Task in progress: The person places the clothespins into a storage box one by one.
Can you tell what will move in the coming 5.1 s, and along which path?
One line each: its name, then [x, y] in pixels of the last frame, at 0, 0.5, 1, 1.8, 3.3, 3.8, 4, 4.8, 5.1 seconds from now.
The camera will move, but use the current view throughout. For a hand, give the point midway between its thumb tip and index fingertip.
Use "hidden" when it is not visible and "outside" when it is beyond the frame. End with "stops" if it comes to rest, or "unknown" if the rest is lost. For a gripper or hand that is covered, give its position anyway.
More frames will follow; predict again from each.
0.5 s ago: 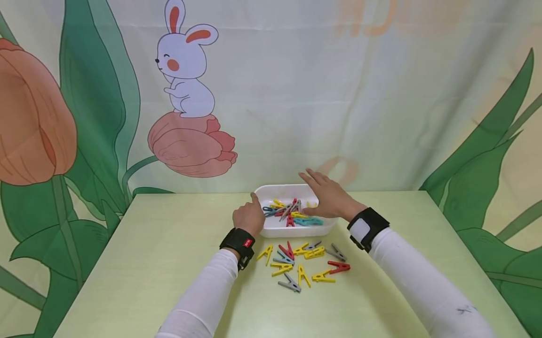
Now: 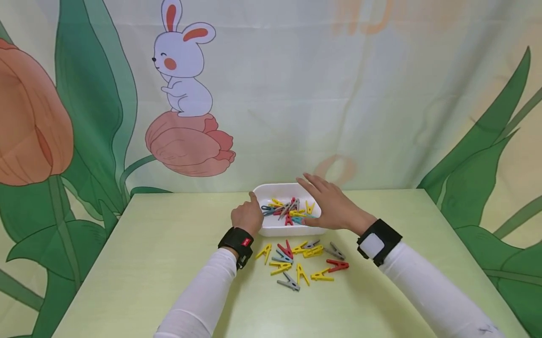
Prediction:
gray clothespin: [289, 283] [289, 283] [289, 283] [289, 283] [288, 289] [288, 289] [289, 290] [296, 282] [298, 276]

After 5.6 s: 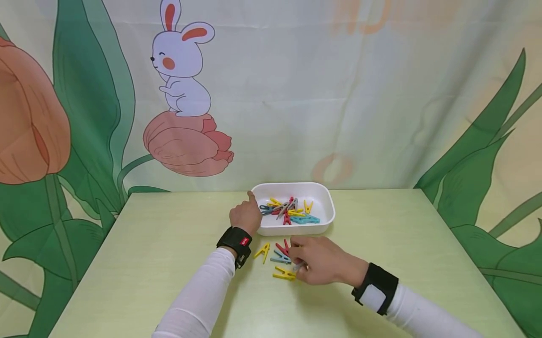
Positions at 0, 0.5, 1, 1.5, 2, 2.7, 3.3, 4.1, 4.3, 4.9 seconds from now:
gray clothespin: [299, 267] [301, 258] [307, 242] [316, 219] [313, 199] [306, 183] [291, 192] [274, 225] stops
right hand: [294, 255] [296, 248] [298, 236] [302, 217] [299, 199] [293, 184] [281, 189] [270, 192] [270, 188] unknown

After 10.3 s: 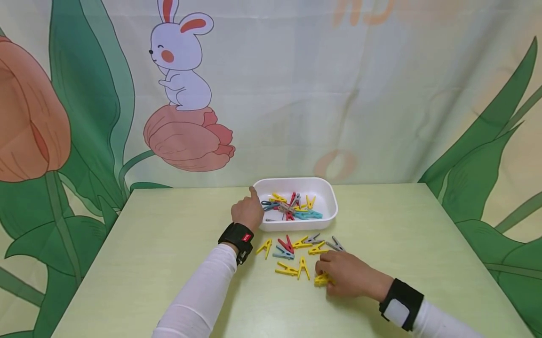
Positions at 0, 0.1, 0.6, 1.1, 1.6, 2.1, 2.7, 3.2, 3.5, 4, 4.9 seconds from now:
yellow clothespin: [322, 280] [322, 278] [325, 271] [326, 264] [325, 244] [324, 227] [316, 202] [312, 183] [309, 177] [300, 176] [286, 197]
right hand: [311, 268] [311, 266] [315, 260] [314, 253] [314, 237] [313, 222] [304, 201] [300, 184] [298, 179] [290, 177] [283, 179]

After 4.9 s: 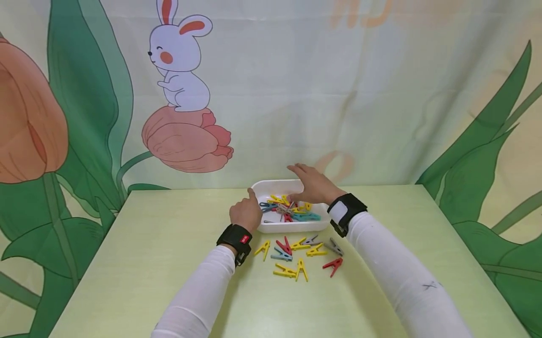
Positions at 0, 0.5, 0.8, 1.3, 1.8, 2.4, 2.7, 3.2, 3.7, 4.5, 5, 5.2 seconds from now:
gray clothespin: [334, 248] [334, 248] [334, 248] [334, 248] [334, 248] [334, 248] [334, 248] [335, 259] [337, 270] [339, 269] [342, 247] [344, 238]

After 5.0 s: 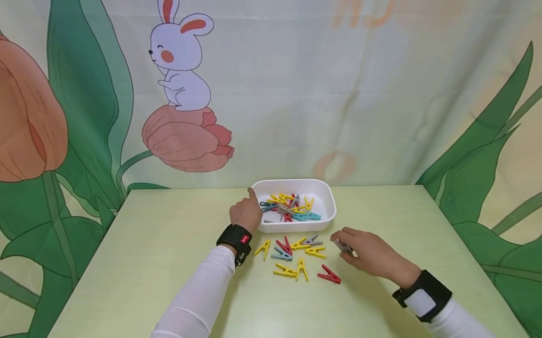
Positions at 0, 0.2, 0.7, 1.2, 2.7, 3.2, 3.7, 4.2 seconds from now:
gray clothespin: [343, 247] [345, 238] [340, 220] [338, 207] [315, 168] [308, 174] [306, 182] [301, 199]
right hand: [323, 241] [324, 233] [322, 215] [319, 203] [300, 172] [295, 178] [294, 184] [288, 185]

